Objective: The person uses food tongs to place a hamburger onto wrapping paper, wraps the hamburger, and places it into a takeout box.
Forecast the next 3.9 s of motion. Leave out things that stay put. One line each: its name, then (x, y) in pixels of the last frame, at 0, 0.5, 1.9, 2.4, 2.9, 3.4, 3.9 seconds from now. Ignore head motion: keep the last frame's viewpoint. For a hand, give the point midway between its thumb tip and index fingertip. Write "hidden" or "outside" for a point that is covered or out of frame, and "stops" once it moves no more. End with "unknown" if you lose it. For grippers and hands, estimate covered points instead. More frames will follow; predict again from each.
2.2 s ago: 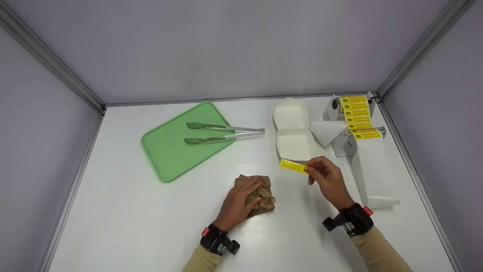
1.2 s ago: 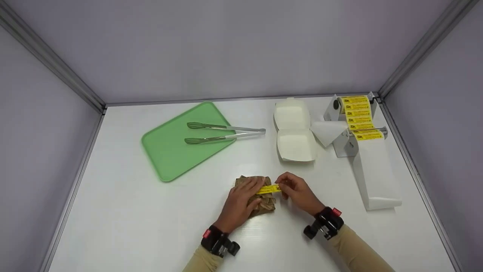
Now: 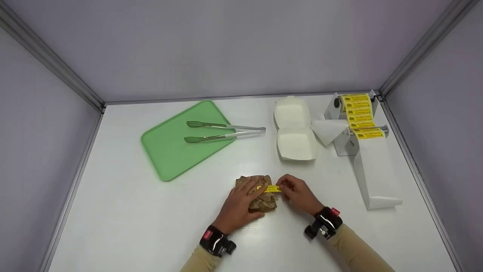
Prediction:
left hand: (266, 198) (264, 195) (259, 190) (259, 191) (262, 194) stops
right hand: (277, 185) (277, 183) (271, 182) (271, 186) (266, 193) (269, 192) (271, 188)

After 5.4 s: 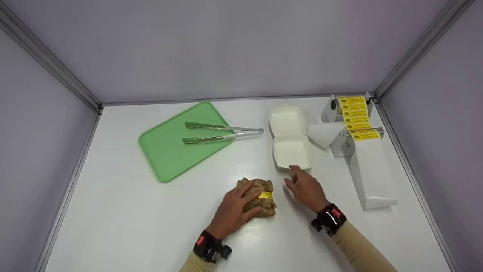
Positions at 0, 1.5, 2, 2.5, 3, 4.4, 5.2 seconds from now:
yellow label sticker: (266, 195) (264, 197) (264, 200) (263, 202) (264, 203) (288, 177) (306, 158)
hamburger wrapped in brown paper: (257, 198) (255, 200) (254, 203) (254, 205) (254, 208) (278, 181) (296, 163)
clamshell takeout box: (290, 138) (288, 149) stops
left hand: (261, 197) (248, 203) (249, 205) (249, 207) (249, 211) (269, 181) (287, 163)
right hand: (287, 172) (271, 201) (267, 203) (266, 208) (264, 207) (289, 180) (305, 163)

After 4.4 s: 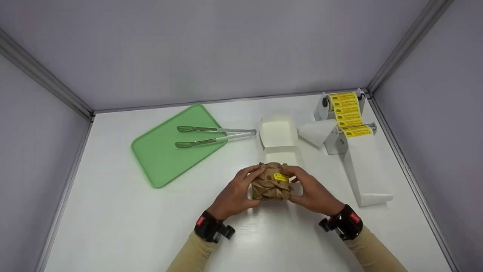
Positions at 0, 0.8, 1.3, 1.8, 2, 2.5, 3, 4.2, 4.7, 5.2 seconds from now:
yellow label sticker: (281, 178) (299, 157) (295, 158) (293, 162) (292, 163) (286, 173) (278, 183) (275, 186) stops
hamburger wrapped in brown paper: (271, 182) (291, 161) (290, 163) (289, 166) (288, 169) (281, 179) (273, 189) (270, 191) (266, 193) (266, 193)
clamshell takeout box: (281, 149) (281, 149) (281, 149) (283, 151) (281, 152) (275, 161) (267, 170) (265, 172) (266, 171) (266, 179)
left hand: (262, 183) (280, 163) (280, 165) (281, 168) (281, 167) (272, 170) (265, 182) (244, 152) (247, 150) (249, 153)
right hand: (282, 181) (298, 162) (299, 164) (296, 169) (295, 171) (286, 180) (279, 190) (279, 191) (281, 197) (279, 197)

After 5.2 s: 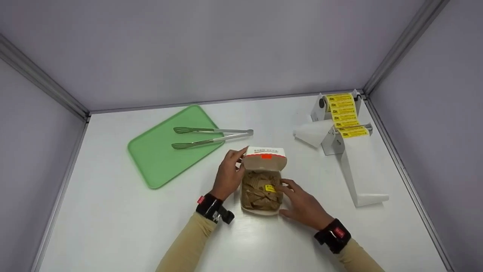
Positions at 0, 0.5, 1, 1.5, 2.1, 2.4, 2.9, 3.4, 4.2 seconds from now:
clamshell takeout box: (263, 180) (263, 184) (263, 187) (262, 189) (263, 190) (264, 187) (263, 180) (260, 175) (264, 176)
left hand: (246, 154) (248, 160) (249, 172) (248, 183) (248, 185) (248, 185) (248, 180) (251, 177) (255, 177)
right hand: (277, 198) (276, 199) (277, 197) (278, 199) (280, 196) (279, 190) (274, 182) (271, 172) (275, 166)

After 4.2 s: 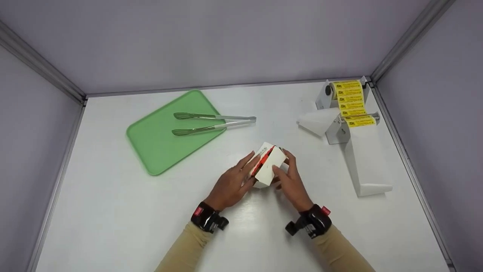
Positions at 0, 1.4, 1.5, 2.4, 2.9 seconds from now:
clamshell takeout box: (266, 165) (263, 176) (263, 175) (257, 176) (255, 180)
left hand: (257, 165) (255, 176) (255, 174) (253, 182) (251, 189)
right hand: (278, 155) (270, 173) (271, 173) (268, 179) (266, 183)

